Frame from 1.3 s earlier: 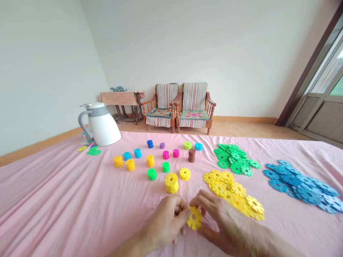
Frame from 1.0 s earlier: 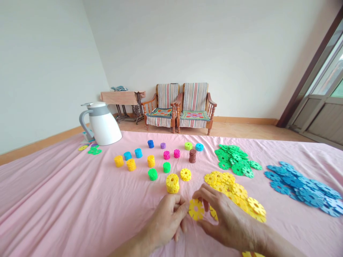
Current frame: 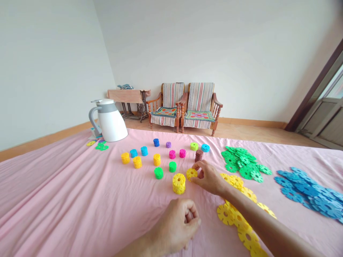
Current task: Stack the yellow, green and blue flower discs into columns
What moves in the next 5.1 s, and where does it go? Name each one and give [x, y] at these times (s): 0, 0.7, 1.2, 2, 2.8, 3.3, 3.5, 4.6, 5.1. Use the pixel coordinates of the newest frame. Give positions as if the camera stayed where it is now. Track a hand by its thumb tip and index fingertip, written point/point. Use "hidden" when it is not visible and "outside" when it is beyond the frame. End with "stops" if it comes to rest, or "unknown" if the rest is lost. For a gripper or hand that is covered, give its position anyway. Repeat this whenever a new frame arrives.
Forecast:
yellow flower disc: [225, 213] [225, 213] [225, 213] [220, 204] [219, 209] [226, 191] [213, 178] [192, 173] [192, 173]
left hand: [200, 222]/[197, 224] [199, 221]/[198, 223] [234, 228]/[229, 206] [228, 216]/[226, 198] [215, 220]/[223, 194] [218, 221]/[222, 222] [226, 243]/[223, 250] [229, 244]/[222, 245] [226, 241]/[221, 247]
right hand: [194, 178]/[194, 172] [239, 185]/[245, 199] [252, 187]/[258, 202] [231, 216]/[222, 200] [229, 219]/[219, 205] [230, 199]/[226, 185] [214, 183]/[212, 176] [210, 171]/[207, 168] [235, 184]/[226, 172]

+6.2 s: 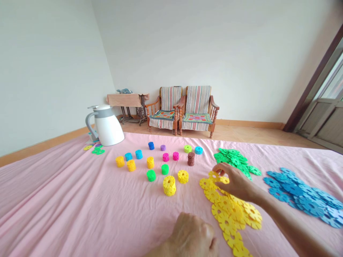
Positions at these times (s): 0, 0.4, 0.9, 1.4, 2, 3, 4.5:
yellow flower disc: [214, 176] [186, 173] [183, 175] [183, 174] [183, 174] hidden hidden
yellow flower disc: hidden hidden hidden [212, 184] [209, 185] [183, 174] [183, 174]
yellow flower disc: hidden hidden hidden [204, 184] [204, 184] hidden [192, 175]
left hand: [212, 244]/[207, 248] [210, 251]/[204, 256] [211, 252]/[204, 256] [212, 253]/outside [213, 253]/outside [212, 250]/[204, 255] [211, 249]/[206, 254]
right hand: [219, 181]/[215, 174] [190, 177]/[188, 170] [186, 179]/[185, 172] [211, 187]/[203, 179] [206, 188]/[207, 186] [185, 177]/[182, 175] [195, 180]/[193, 174]

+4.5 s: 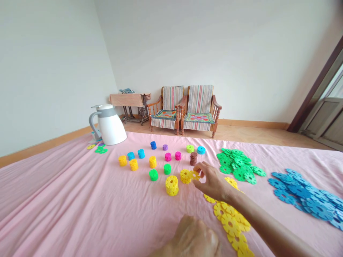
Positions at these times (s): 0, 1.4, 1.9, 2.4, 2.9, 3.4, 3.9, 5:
yellow flower disc: [195, 175] [185, 173] [185, 173] [185, 173] [185, 173] hidden hidden hidden
yellow flower disc: [211, 196] [211, 196] [209, 196] [208, 193] [206, 190] [187, 172] stops
left hand: [215, 250]/[209, 255] [218, 253]/outside [216, 252]/outside [216, 256]/outside outside [217, 252]/[208, 256] [216, 252]/[208, 256] [216, 248]/[210, 254]
right hand: [197, 180]/[196, 174] [218, 201]/[210, 193] [215, 202]/[210, 197] [219, 202]/[205, 202] [211, 198]/[206, 192] [187, 176]/[188, 169] [186, 177]/[186, 169] [230, 184]/[227, 180]

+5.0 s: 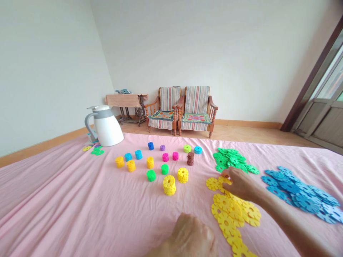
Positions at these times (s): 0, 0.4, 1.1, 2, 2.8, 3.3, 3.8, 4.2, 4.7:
yellow flower disc: [213, 183] [213, 183] [205, 180] [183, 172] [183, 171] [183, 171] hidden hidden hidden
yellow flower disc: hidden hidden hidden hidden [204, 180] [203, 177] [188, 169] [183, 171] [184, 170]
right hand: [226, 182]/[223, 179] [220, 184]/[219, 182] [214, 188]/[210, 181] [183, 176]/[185, 170] [205, 185]/[204, 180] [205, 181]/[204, 175] [191, 174]/[190, 168] [186, 175]/[185, 168] [217, 170]/[220, 176]

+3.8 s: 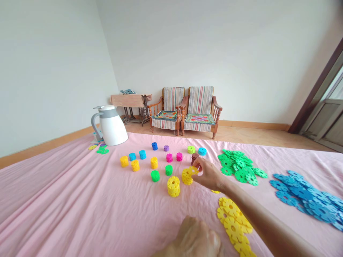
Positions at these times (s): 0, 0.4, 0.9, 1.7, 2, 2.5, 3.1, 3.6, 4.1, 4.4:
yellow flower disc: hidden hidden hidden hidden hidden hidden [226, 221] [209, 208] [196, 197] [197, 200]
left hand: [218, 253]/outside [220, 254]/outside [219, 250]/[212, 255] [229, 246]/[230, 228] [229, 242]/[231, 232] [226, 243]/[227, 226] [221, 228]/[233, 224] [220, 240]/[227, 222] [191, 206]/[198, 198] [193, 209]/[201, 205]
right hand: [196, 175]/[195, 169] [191, 177]/[190, 169] [223, 172]/[226, 179] [238, 204]/[234, 203] [229, 193]/[226, 198] [239, 213]/[232, 213] [232, 186]/[231, 189] stops

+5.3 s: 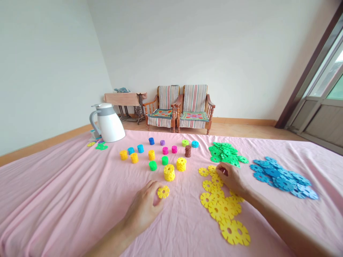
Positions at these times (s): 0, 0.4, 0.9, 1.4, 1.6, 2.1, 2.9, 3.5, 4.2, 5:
yellow flower disc: [163, 192] [166, 192] [187, 186] [187, 183] [187, 183] [187, 183] [187, 183] [187, 183] hidden hidden
yellow flower disc: [207, 199] [207, 199] [207, 199] [207, 199] [208, 199] [206, 212] [205, 212] [201, 209] [187, 183] [186, 184]
left hand: [158, 198]/[165, 193] [160, 200]/[169, 194] [182, 192]/[187, 194] [211, 210]/[212, 197] [207, 209]/[212, 201] [196, 202]/[203, 196] [199, 221]/[206, 216] [194, 215]/[201, 211] [183, 189]/[187, 188] [192, 209]/[195, 215]
right hand: [219, 171]/[218, 174] [225, 169]/[223, 172] [224, 172]/[222, 175] [227, 169]/[226, 172] [226, 169]/[224, 172] [226, 169]/[224, 173] [224, 171]/[223, 174] [224, 172]/[223, 175] [225, 172]/[223, 175] [214, 170]/[213, 163]

